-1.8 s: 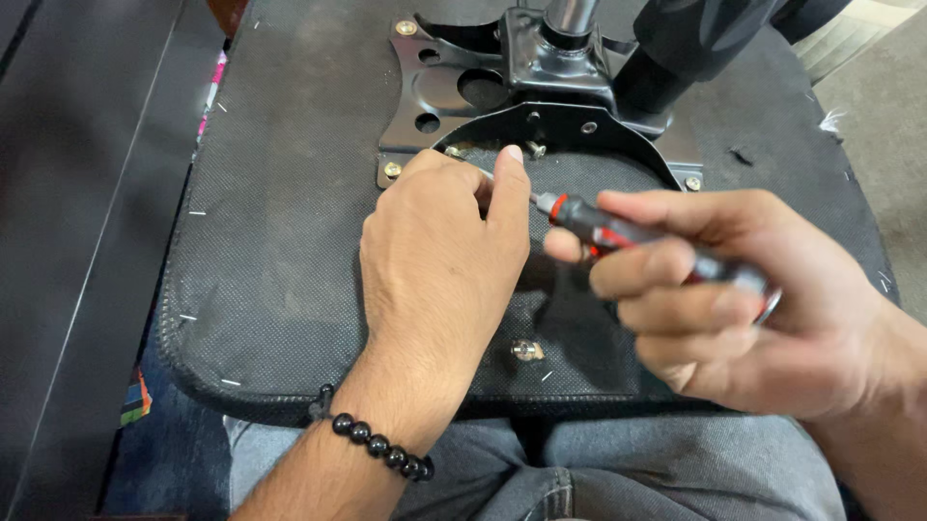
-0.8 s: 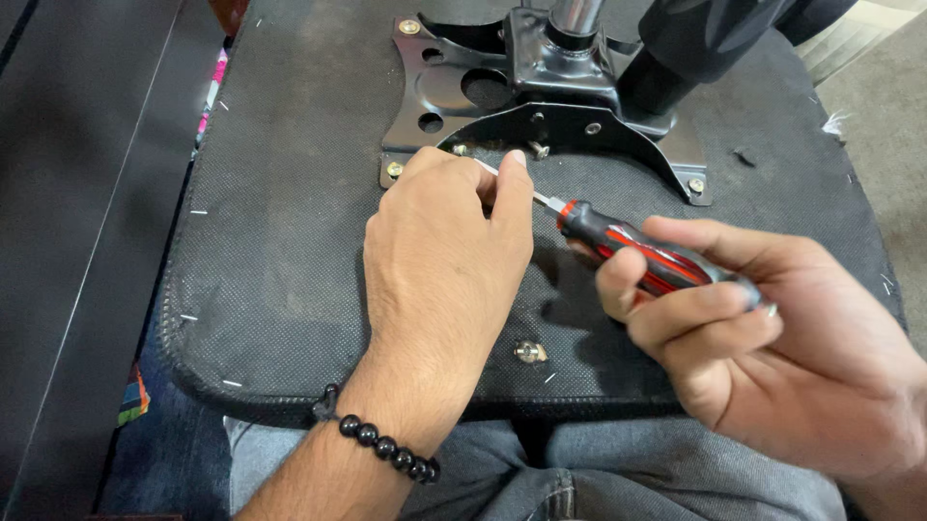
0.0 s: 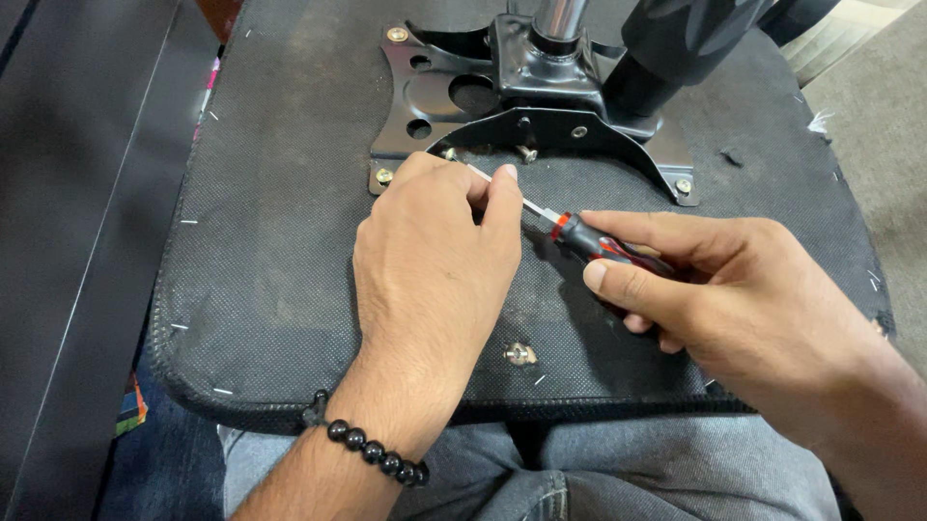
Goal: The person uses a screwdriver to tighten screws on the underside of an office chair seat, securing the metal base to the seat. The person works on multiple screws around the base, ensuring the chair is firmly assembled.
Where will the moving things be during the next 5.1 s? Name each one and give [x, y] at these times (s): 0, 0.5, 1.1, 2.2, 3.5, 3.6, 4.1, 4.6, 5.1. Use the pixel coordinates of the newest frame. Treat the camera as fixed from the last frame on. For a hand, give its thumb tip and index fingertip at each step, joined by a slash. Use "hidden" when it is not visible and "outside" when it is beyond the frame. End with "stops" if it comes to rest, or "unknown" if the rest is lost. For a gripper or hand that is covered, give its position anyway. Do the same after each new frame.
red and black screwdriver: [587, 240] [576, 239] [568, 241] [609, 263] [898, 134] [901, 127] [926, 118] [911, 129] [883, 178]
black chair seat with metal base: [524, 184] [524, 184] [524, 184] [524, 184] [511, 198] [509, 198] [503, 198] [502, 195] [494, 197]
left hand: [511, 173]/[486, 219] [501, 164]/[476, 224] [505, 169]/[483, 224] [521, 143]/[497, 178] [712, 202]/[686, 182] [708, 198]/[686, 184] [704, 194]/[678, 178] stops
right hand: [607, 279]/[596, 237] [626, 234]/[563, 268] [575, 268]/[570, 242] [642, 347]/[630, 255] outside outside outside outside outside

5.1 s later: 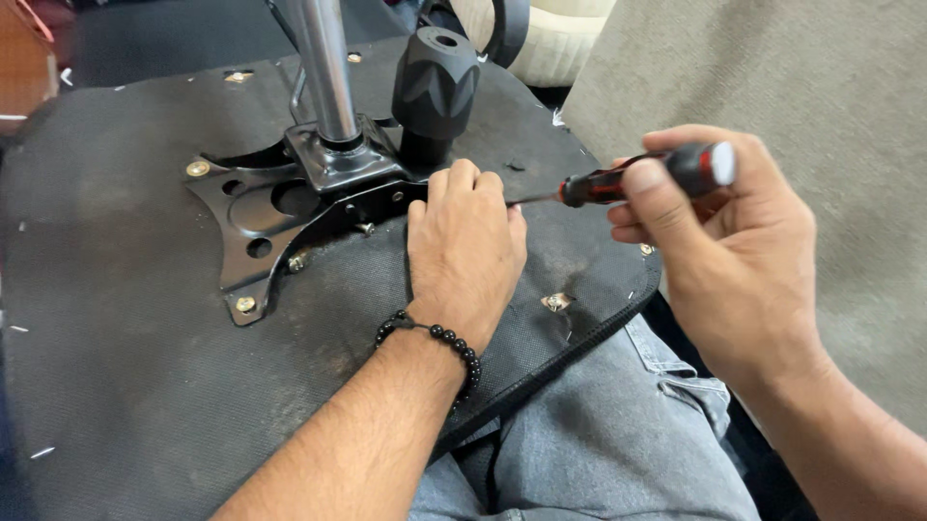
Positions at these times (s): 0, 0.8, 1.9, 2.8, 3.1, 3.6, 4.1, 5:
red and black screwdriver: [605, 185] [662, 250] [657, 238] [658, 237] [637, 218] [608, 208] [521, 145] [521, 145]
black chair seat with metal base: [355, 268] [355, 254] [361, 257] [366, 259] [362, 259] [372, 264] [370, 259] [372, 255]
left hand: [518, 213]/[493, 199] [479, 152]/[471, 170] [299, 120]/[266, 159] [294, 121]/[259, 150] [283, 122]/[254, 157] [261, 139]/[225, 147] [258, 146]/[226, 144] [277, 173]/[217, 139]
right hand: [644, 179]/[650, 154] [612, 184]/[608, 189] [579, 186]/[566, 168] [584, 173]/[579, 174] [568, 150]/[562, 154] [551, 128]/[541, 122] [481, 171]/[478, 145] [464, 195]/[467, 157]

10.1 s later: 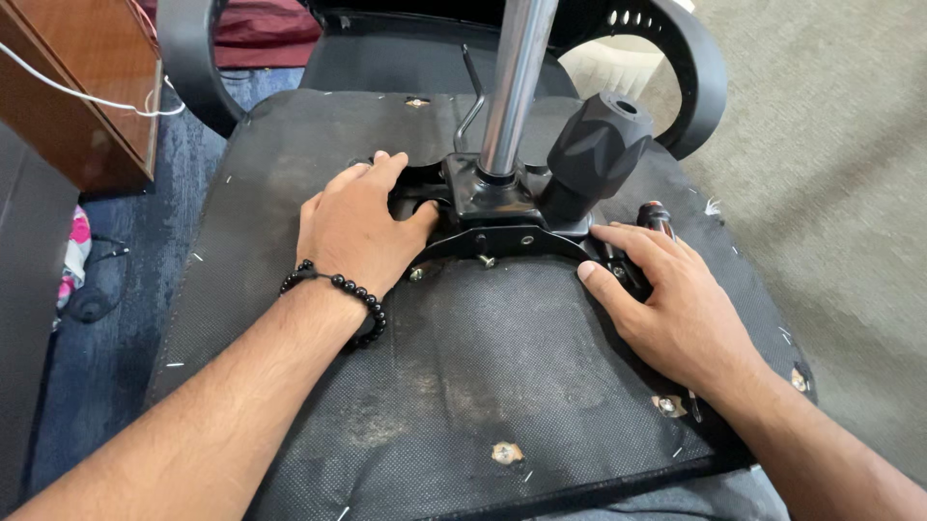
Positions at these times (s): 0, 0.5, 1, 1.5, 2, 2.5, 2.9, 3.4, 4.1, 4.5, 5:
red and black screwdriver: [659, 224] [659, 224] [665, 262] [688, 284] [721, 235] [781, 217] [768, 147] [716, 168] [723, 181] [709, 179] [687, 182]
left hand: [430, 207]/[394, 157] [429, 198]/[396, 155] [432, 194]/[424, 207] [496, 272]/[447, 226] [490, 271]/[446, 222] [503, 285]/[443, 220] [515, 273]/[445, 230] [502, 210]/[447, 208] [657, 237]/[648, 233] [654, 246]/[629, 247] [646, 251]/[633, 251]
right hand: [590, 274]/[600, 234] [593, 272]/[601, 238] [657, 256]/[661, 203] [645, 182]/[617, 196] [740, 140]/[705, 181] [870, 125]/[839, 156] [854, 136]/[754, 170] [840, 105]/[725, 165] [834, 82]/[750, 170] [823, 65]/[742, 134] [786, 81]/[690, 118]

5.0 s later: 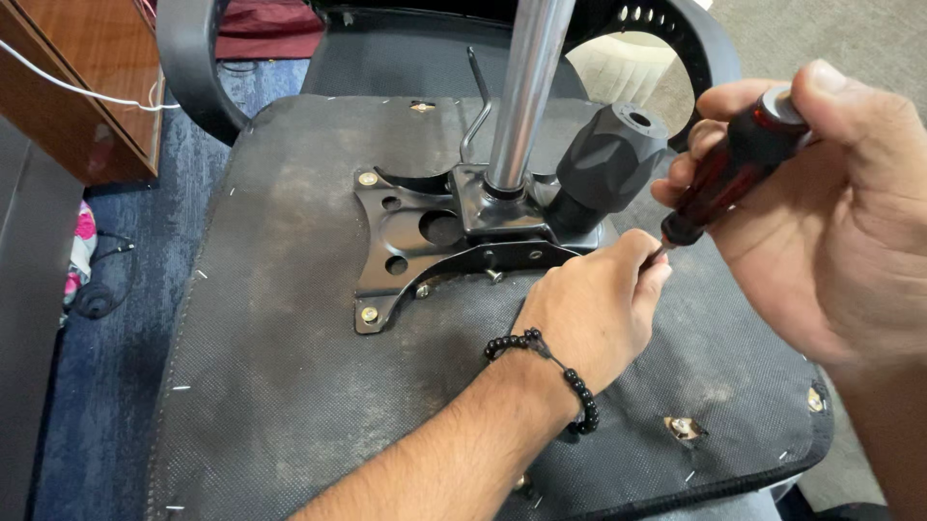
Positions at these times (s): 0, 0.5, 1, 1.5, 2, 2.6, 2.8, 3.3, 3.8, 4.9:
red and black screwdriver: [710, 195] [751, 202] [745, 208] [711, 211] [716, 220] [705, 283] [691, 286] [708, 300] [782, 251] [721, 172]
left hand: [662, 267]/[646, 265] [659, 277]/[659, 256] [655, 286]/[649, 264] [669, 267]/[657, 255] [673, 269]/[648, 272] [671, 292]/[663, 291] [660, 294]/[651, 290] [667, 307]/[653, 293] [668, 302]/[658, 283] [651, 263]/[639, 268]
right hand: [839, 94]/[722, 130] [902, 67]/[814, 173] [864, 88]/[777, 184] [771, 100]/[717, 193] [841, 79]/[764, 191] [764, 202]/[695, 276] [828, 263]/[740, 284] [850, 308]/[741, 310] outside/[833, 237] [776, 36]/[735, 138]

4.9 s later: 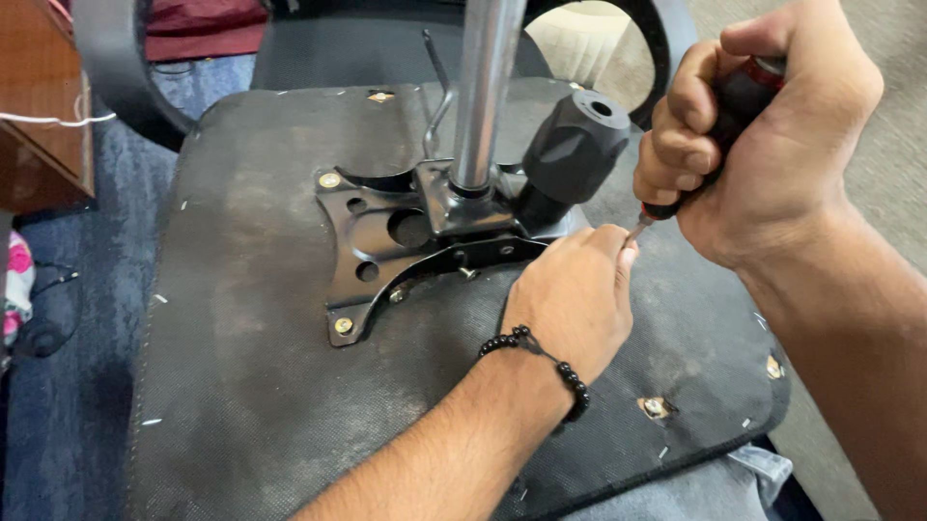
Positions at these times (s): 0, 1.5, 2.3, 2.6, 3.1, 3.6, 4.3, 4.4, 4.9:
red and black screwdriver: [700, 159] [705, 169] [728, 168] [707, 167] [734, 182] [739, 161] [740, 176] [735, 164] [730, 169]
left hand: [632, 248]/[620, 252] [648, 236]/[640, 231] [645, 242]/[635, 243] [647, 239]/[637, 237] [644, 250]/[636, 246] [648, 241]/[631, 245] stops
right hand: [751, 21]/[713, 125] [775, 70]/[737, 134] [857, 88]/[761, 155] [815, 75]/[743, 153] [833, 47]/[785, 166] [865, 71]/[810, 95] [889, 56]/[785, 159] [890, 61]/[776, 159] [885, 77]/[764, 160]

